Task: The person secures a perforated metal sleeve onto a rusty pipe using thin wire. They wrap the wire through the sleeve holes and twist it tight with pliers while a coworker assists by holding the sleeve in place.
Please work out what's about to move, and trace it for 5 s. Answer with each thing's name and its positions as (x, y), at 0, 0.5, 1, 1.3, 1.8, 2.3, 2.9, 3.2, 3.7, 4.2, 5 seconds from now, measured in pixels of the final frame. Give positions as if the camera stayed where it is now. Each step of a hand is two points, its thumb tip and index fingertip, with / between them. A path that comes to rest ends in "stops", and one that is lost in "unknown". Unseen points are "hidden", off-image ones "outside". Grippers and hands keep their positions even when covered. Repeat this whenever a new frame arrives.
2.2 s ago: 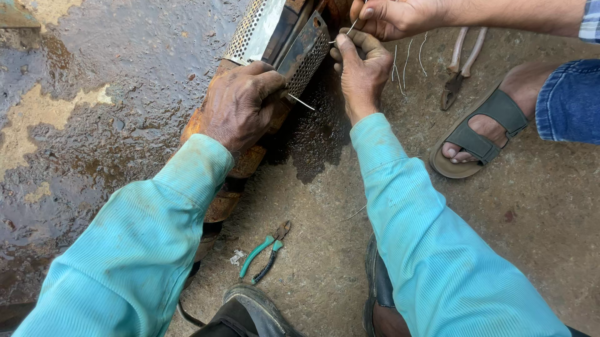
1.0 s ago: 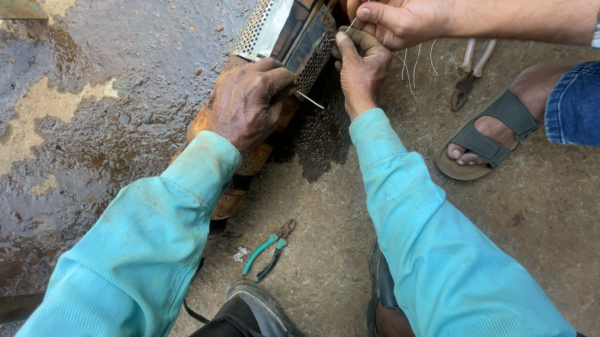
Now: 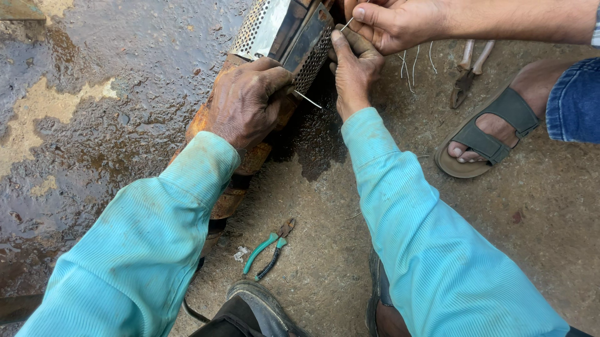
right hand: (335, 36)/(336, 33) (335, 36)/(335, 35) (337, 46)/(339, 36) (334, 49)/(340, 32) (332, 52)/(337, 33) (330, 56)/(336, 36) (331, 57)/(336, 32) (330, 57)/(336, 32) (332, 57)/(339, 33) (331, 57)/(340, 28) (332, 63)/(342, 49)

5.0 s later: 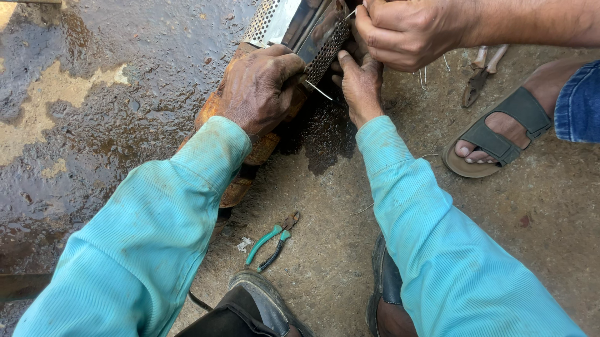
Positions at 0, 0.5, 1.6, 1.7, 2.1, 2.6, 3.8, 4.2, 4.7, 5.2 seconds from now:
perforated metal sleeve: (298, 30) (280, 24) (285, 14) (285, 14) (285, 10) (284, 7) (273, 4) stops
right hand: (341, 56)/(352, 43) (335, 62)/(340, 55) (318, 82)/(329, 62) (319, 82)/(330, 62) (313, 83)/(322, 71) (316, 77)/(317, 72) (315, 78)/(318, 64) (317, 76)/(318, 69) (315, 75)/(314, 70) (315, 78)/(317, 65)

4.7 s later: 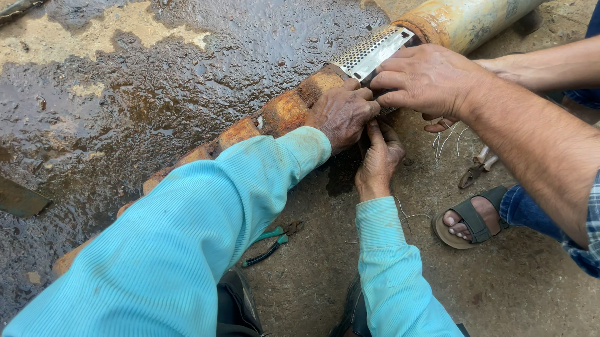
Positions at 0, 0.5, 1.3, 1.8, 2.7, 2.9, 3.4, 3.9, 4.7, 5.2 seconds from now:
perforated metal sleeve: (372, 54) (374, 55) (375, 59) (375, 58) (379, 58) (379, 58) (381, 57) (380, 58) (389, 52) (385, 47)
left hand: (369, 116)/(371, 111) (366, 120)/(372, 115) (368, 122)/(372, 117) (369, 126)/(370, 119) (367, 130)/(365, 127) (367, 132)/(365, 127) (371, 130)/(371, 127) (371, 128)/(370, 122) (359, 42)/(363, 44) (359, 38)/(361, 38)
right hand: (372, 119)/(371, 115) (371, 121)/(373, 113) (372, 118)/(373, 112) (371, 121)/(375, 113) (372, 125)/(375, 117) (372, 125)/(375, 116) (380, 128)/(380, 118) (382, 129)/(376, 119) (371, 131)/(373, 126) (381, 131)/(383, 127)

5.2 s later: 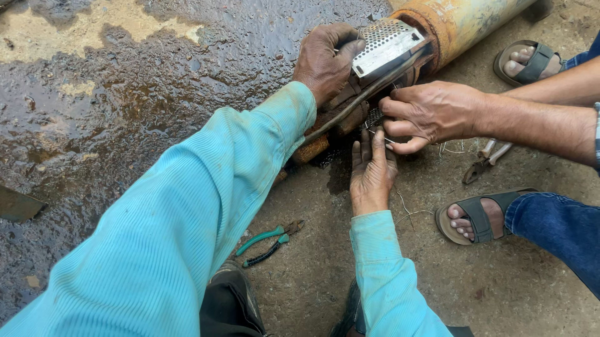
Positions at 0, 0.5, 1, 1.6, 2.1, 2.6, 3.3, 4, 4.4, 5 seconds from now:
perforated metal sleeve: (385, 51) (380, 48) (368, 44) (365, 44) (365, 40) (361, 41) (365, 41) (366, 37) stops
left hand: (359, 43)/(362, 43) (354, 43)/(357, 48) (343, 42)/(348, 47) (335, 34)/(339, 39) (335, 33)/(337, 40) (338, 31)/(339, 33) (341, 30)/(342, 37) (345, 32)/(347, 41) (346, 40)/(351, 46) (348, 42)/(352, 49)

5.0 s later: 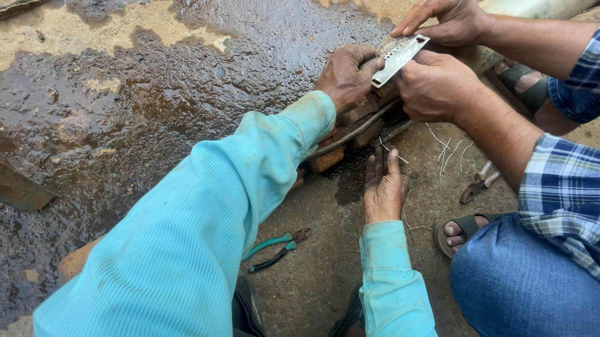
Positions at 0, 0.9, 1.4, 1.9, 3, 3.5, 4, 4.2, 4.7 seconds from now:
perforated metal sleeve: (398, 58) (401, 61) (402, 63) (402, 65) (405, 86) (410, 84) (401, 84) (398, 86) (405, 81)
thin tie wire: (394, 154) (394, 155) (395, 154) (397, 154) (405, 139) (406, 138) (407, 128) (406, 126) (401, 114)
left hand: (381, 61)/(383, 68) (382, 62)/(384, 67) (385, 62)/(383, 62) (383, 65)/(383, 72) (388, 65)/(390, 72) (401, 83)/(398, 86) (403, 120)/(398, 118) (398, 122)/(400, 120) (396, 102)/(393, 98)
right hand: (393, 152)/(393, 152) (393, 151)/(391, 151) (394, 153)/(393, 153) (399, 152)/(397, 150) (403, 137)/(398, 136) (408, 135)/(407, 135) (409, 126)/(403, 125) (408, 123)/(402, 118) (403, 113)/(398, 120)

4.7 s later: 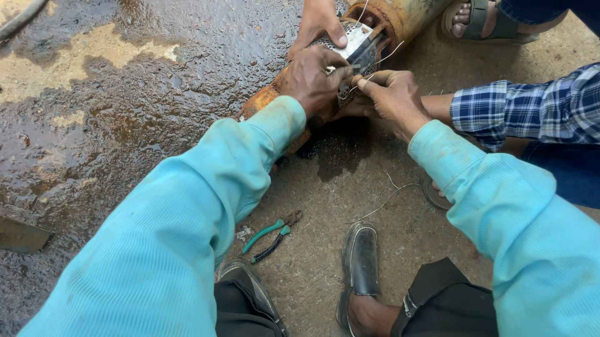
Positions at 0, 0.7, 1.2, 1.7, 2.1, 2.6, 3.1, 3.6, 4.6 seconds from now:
perforated metal sleeve: (352, 49) (354, 56) (345, 65) (342, 61) (343, 45) (336, 41) (336, 41) (332, 41) (329, 66)
thin tie wire: (358, 84) (361, 91) (359, 93) (358, 84) (354, 70) (348, 53) (349, 59) (340, 72) (339, 66)
left hand: (348, 73)/(346, 69) (336, 66)/(324, 70) (321, 99)/(313, 82) (315, 91)/(308, 74) (300, 44)/(305, 37) (294, 31)/(295, 25) (306, 38)/(309, 36) (289, 43)/(297, 40) (302, 58)/(300, 50)
right hand: (359, 82)/(358, 90) (367, 89)/(359, 92) (361, 92)/(353, 90) (363, 81)/(357, 79) (366, 69)/(359, 69) (358, 49)/(350, 53) (354, 56)/(344, 59) (351, 74)/(346, 75) (342, 55)/(334, 56)

